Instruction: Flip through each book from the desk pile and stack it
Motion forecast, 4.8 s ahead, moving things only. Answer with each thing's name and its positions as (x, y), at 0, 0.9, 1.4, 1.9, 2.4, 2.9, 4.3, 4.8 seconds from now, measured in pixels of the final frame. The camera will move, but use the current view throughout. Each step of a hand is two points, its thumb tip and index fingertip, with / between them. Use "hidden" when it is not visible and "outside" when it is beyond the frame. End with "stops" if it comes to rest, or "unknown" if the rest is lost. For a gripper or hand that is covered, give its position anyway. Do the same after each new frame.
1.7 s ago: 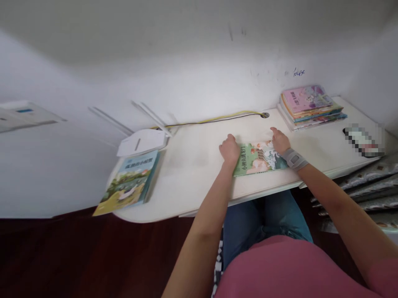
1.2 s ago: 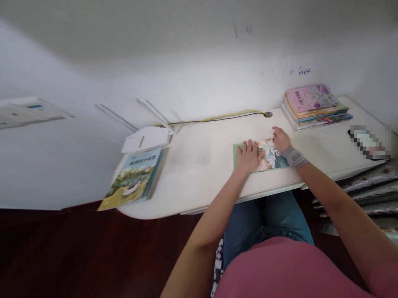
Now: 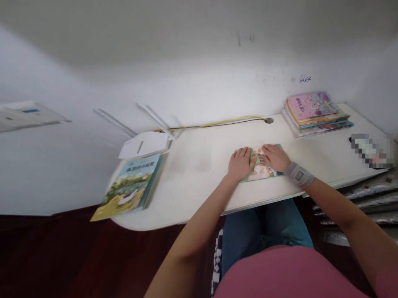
green picture book: (261, 163) (258, 159) (256, 156) (258, 160) (258, 163) (260, 165) (262, 157) (291, 102)
left hand: (254, 158)/(251, 150) (238, 151)/(235, 143) (237, 149)/(234, 153) (237, 151)/(233, 159) (237, 153)/(234, 150) (250, 157)/(244, 149) (240, 161)/(236, 156) (260, 117)/(258, 114)
right hand: (263, 157)/(261, 150) (267, 148)/(267, 147) (274, 142)/(273, 144) (275, 141)/(277, 145) (254, 163)/(250, 152) (262, 161)/(261, 148) (281, 143)/(277, 141) (277, 148)/(274, 145)

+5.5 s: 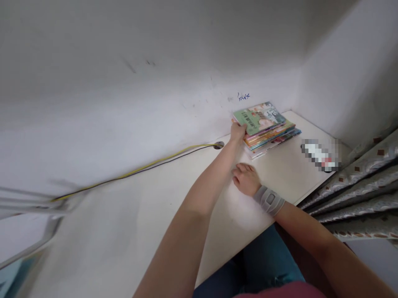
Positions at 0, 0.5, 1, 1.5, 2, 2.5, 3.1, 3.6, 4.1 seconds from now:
blue and yellow picture book: (11, 281) (11, 281) (11, 281) (11, 281) (11, 281) (11, 281) (11, 281) outside outside
clear plastic book cover: hidden hidden (98, 259) (96, 265) (136, 235) (196, 225) stops
left hand: (247, 126)/(247, 124) (192, 141)/(191, 131) (119, 240)/(109, 233) (96, 255)/(102, 249) (120, 256)/(141, 224) (145, 277)/(144, 259) outside outside outside
right hand: (234, 179)/(231, 175) (236, 177)/(232, 173) (239, 177)/(235, 172) (240, 177)/(237, 171) (182, 250)/(196, 206) (246, 212)/(235, 206) (246, 220)/(240, 203) stops

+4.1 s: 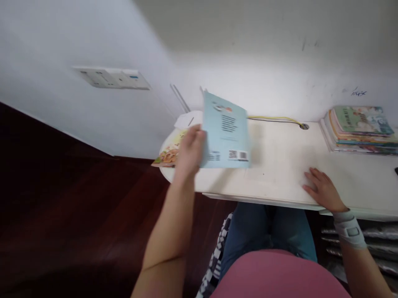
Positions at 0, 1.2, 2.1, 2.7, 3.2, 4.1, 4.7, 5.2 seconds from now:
blue and yellow picture book: (225, 134) (258, 160) (269, 159) (266, 160) (267, 162) (273, 165) (278, 164) (274, 164)
clear plastic book cover: (274, 161) (274, 161) (274, 161) (265, 162) (267, 164) stops
left hand: (206, 132)/(209, 132) (244, 167)/(241, 161) (286, 175)/(298, 163) (290, 181)/(297, 175) (294, 183)/(300, 175) (298, 187)/(306, 180) (256, 163)/(251, 153) (253, 168)/(247, 156)
right hand: (305, 186)/(305, 174) (264, 191)/(269, 172) (292, 183)/(292, 178) (299, 191)/(302, 178) (299, 192)/(304, 175) (305, 186)/(311, 173) (299, 182)/(299, 170) (268, 182)/(272, 166)

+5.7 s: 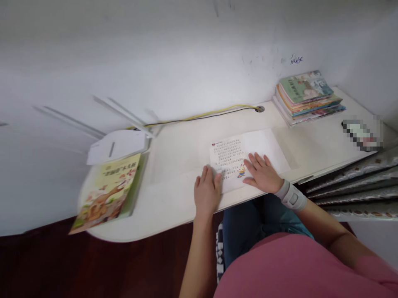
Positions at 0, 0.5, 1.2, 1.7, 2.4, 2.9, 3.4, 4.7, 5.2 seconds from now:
blue and yellow picture book: (244, 159) (245, 159) (248, 158) (250, 158) (253, 158) (251, 157) (251, 158) (267, 154) (261, 153)
left hand: (218, 175)/(212, 168) (220, 175)/(215, 169) (223, 176)/(215, 168) (227, 179)/(217, 166) (230, 179)/(220, 166) (226, 175)/(222, 169) (210, 168)/(210, 173) (265, 176)/(253, 163) (268, 177)/(254, 163)
right hand: (242, 182)/(244, 161) (244, 181)/(247, 160) (248, 180)/(249, 159) (251, 178)/(251, 158) (252, 176)/(254, 157) (245, 188)/(246, 163) (243, 187)/(244, 163) (292, 157)/(286, 148) (273, 145)/(263, 132)

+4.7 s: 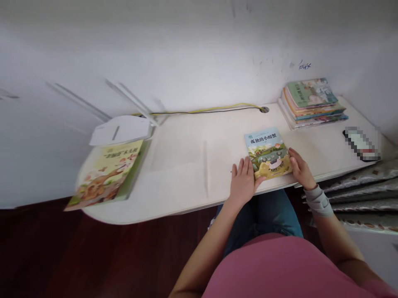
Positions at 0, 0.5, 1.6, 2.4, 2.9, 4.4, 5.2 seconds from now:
blue and yellow picture book: (267, 154) (262, 152) (258, 156) (261, 157) (260, 159) (258, 161) (255, 161)
left hand: (263, 176)/(253, 162) (266, 177)/(253, 162) (235, 172)/(223, 158) (234, 172)/(222, 159) (233, 154)/(226, 142) (231, 154)/(222, 139) (230, 154)/(222, 141)
right hand: (292, 159)/(286, 151) (275, 144)/(266, 131) (235, 152)/(231, 137) (238, 147)/(239, 137) (238, 148)/(240, 139) (238, 166)/(239, 147) (241, 177)/(241, 157)

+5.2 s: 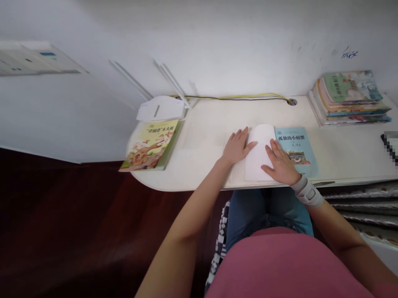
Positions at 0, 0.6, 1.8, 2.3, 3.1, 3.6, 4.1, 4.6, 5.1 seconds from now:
blue and yellow picture book: (279, 153) (277, 154) (275, 155) (276, 152) (286, 153) (282, 146) (281, 144) stops
clear plastic book cover: (255, 153) (256, 155) (253, 156) (248, 156) (298, 151) (283, 139) (282, 139) (280, 142) (280, 142)
left hand: (255, 143)/(248, 129) (234, 150)/(232, 142) (223, 160)/(222, 162) (226, 150)/(225, 158) (297, 156)/(286, 140) (266, 127)/(260, 130) (259, 121)/(260, 122) (265, 127)/(263, 118) (284, 138)/(277, 126)
right hand: (263, 166)/(265, 147) (268, 156)/(267, 142) (256, 165)/(263, 148) (267, 183)/(264, 169) (316, 164)/(326, 150) (305, 135)/(309, 122) (303, 127)/(308, 125) (298, 126)/(295, 124) (286, 123)/(288, 112)

